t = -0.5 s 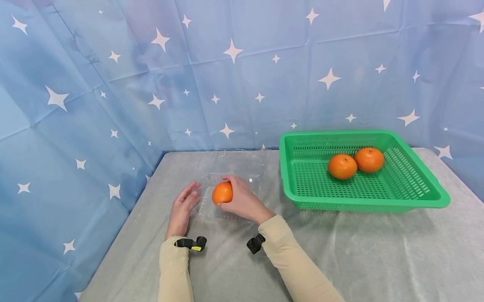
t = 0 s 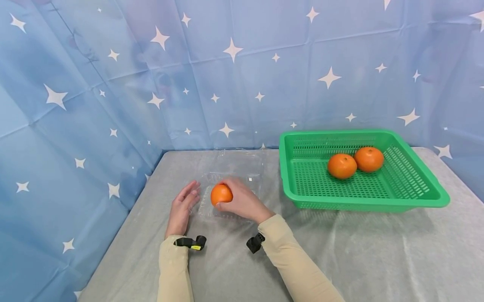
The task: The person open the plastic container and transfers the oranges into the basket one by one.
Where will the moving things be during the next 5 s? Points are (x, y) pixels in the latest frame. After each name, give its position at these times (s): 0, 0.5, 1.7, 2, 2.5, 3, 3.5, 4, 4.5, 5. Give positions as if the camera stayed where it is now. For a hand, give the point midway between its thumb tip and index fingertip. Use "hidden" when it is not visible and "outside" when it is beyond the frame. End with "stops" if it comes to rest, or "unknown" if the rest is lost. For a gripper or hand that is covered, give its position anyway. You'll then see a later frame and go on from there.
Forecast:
orange: (222, 195) (220, 203) (224, 190) (225, 184) (223, 181) (224, 178) (227, 178) (229, 173) (230, 172) (236, 166)
right hand: (223, 195) (220, 200) (224, 187) (227, 179) (229, 180) (231, 179) (234, 174) (239, 170) (240, 172) (245, 167)

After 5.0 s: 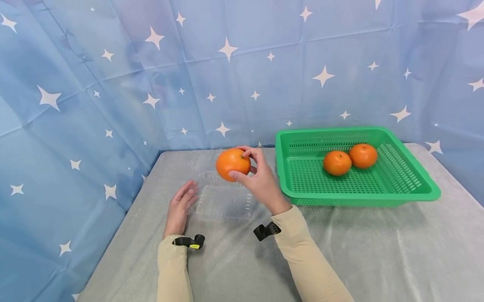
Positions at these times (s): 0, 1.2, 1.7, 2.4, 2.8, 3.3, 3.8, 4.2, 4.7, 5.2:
orange: (233, 164) (260, 158) (274, 150) (286, 146) (289, 145) (294, 148) (296, 151) (297, 156) (301, 161) (302, 163)
right hand: (242, 165) (268, 156) (278, 143) (289, 136) (292, 136) (294, 140) (296, 148) (298, 150) (303, 156) (303, 158)

